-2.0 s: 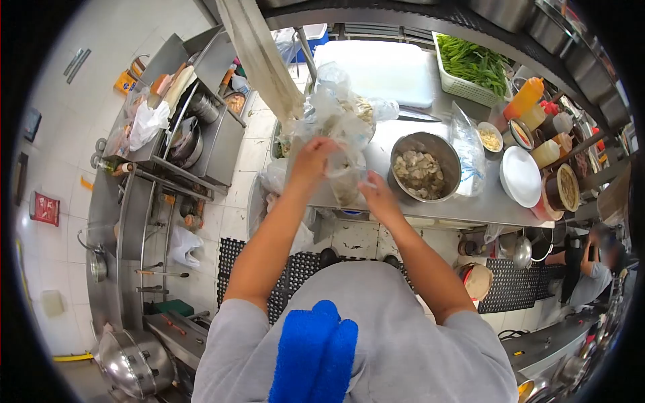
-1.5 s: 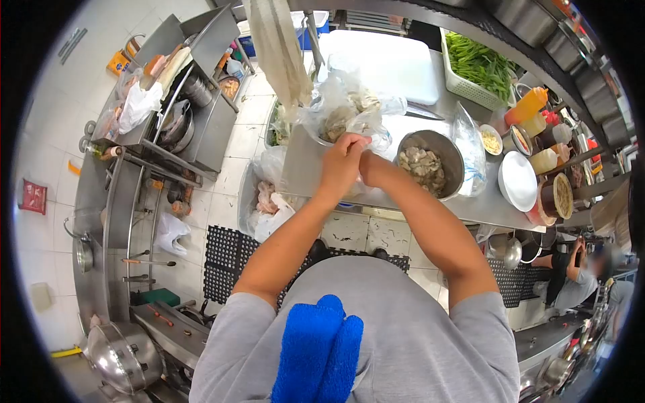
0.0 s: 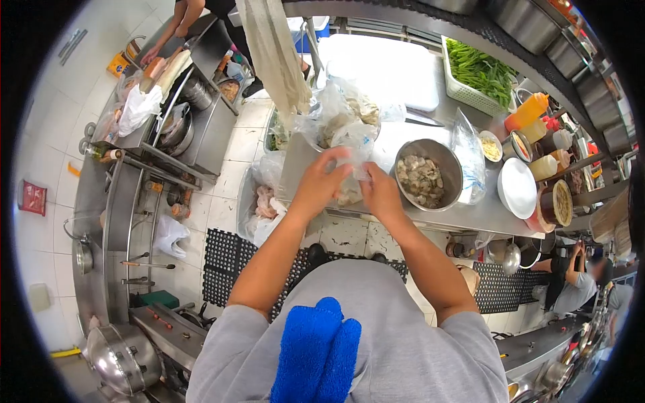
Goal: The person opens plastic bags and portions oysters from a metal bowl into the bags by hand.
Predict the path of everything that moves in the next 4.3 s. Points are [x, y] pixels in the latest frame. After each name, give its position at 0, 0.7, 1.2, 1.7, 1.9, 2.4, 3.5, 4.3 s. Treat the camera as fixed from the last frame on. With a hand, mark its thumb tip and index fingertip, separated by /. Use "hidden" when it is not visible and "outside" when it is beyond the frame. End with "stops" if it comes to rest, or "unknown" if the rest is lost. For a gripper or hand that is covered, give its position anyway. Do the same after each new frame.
clear plastic bag of oysters: [350, 181] [304, 184] [307, 167] [251, 147] [253, 143] [302, 150] [317, 185] [322, 185]
left hand: [350, 169]/[348, 160] [295, 169]/[306, 163] [302, 154]/[324, 149] [238, 139]/[253, 134] [250, 147]/[262, 142] [292, 144]/[296, 140] [284, 167]/[291, 165] [305, 174]/[309, 177]
right hand: [361, 184]/[366, 167] [347, 182]/[347, 170] [321, 182]/[326, 172] [325, 216]/[320, 217] [328, 209]/[324, 210] [336, 207]/[331, 207] [321, 222]/[328, 224] [346, 182]/[343, 180]

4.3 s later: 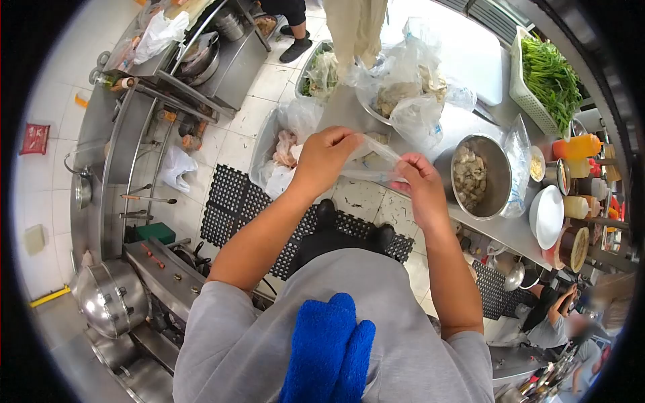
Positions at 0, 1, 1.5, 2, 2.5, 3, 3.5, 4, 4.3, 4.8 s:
clear plastic bag of oysters: [371, 157] [389, 160] [386, 183] [433, 99] [403, 79] [410, 102] [414, 108] [414, 108] [417, 96] [360, 149]
left hand: [359, 143]/[361, 146] [380, 136]/[379, 131] [385, 145]/[387, 140] [294, 144]/[311, 126] [353, 165]/[359, 158] [409, 146]/[404, 131] [387, 193]/[386, 184] [414, 178]/[408, 165] [422, 109]/[417, 113] [362, 107]/[366, 114]
right hand: [402, 164]/[399, 160] [408, 182]/[409, 179] [370, 198]/[409, 153] [439, 111]/[429, 92] [419, 97]/[438, 68] [534, 200]/[537, 185] [504, 224]/[506, 219] [499, 209]/[509, 205] [501, 206]/[506, 200] [508, 211]/[511, 210]

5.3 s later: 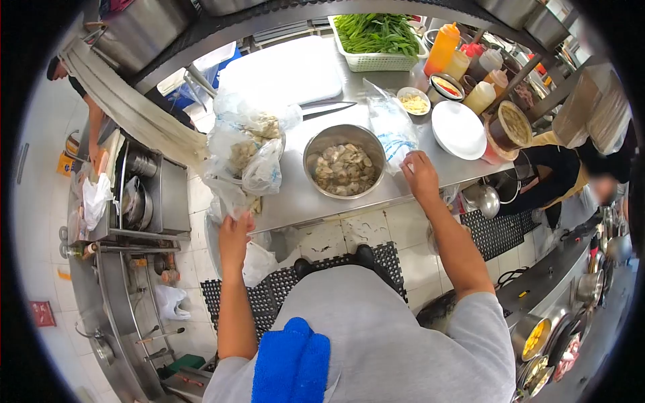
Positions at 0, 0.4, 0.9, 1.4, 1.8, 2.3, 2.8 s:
empty clear plastic bag: hidden hidden hidden hidden [427, 155] [481, 161] [472, 171]
left hand: [245, 214]/[247, 219] [308, 239]/[303, 239] [414, 198]/[416, 179] [413, 185]/[406, 177] [410, 182]/[401, 175] [423, 198]/[415, 187] [458, 165]/[457, 165]
right hand: [406, 165]/[409, 163] [416, 157]/[419, 155] [410, 165]/[413, 157] [415, 169]/[414, 163] [439, 146]/[438, 145] [504, 133]/[502, 132] [506, 134]/[492, 139]

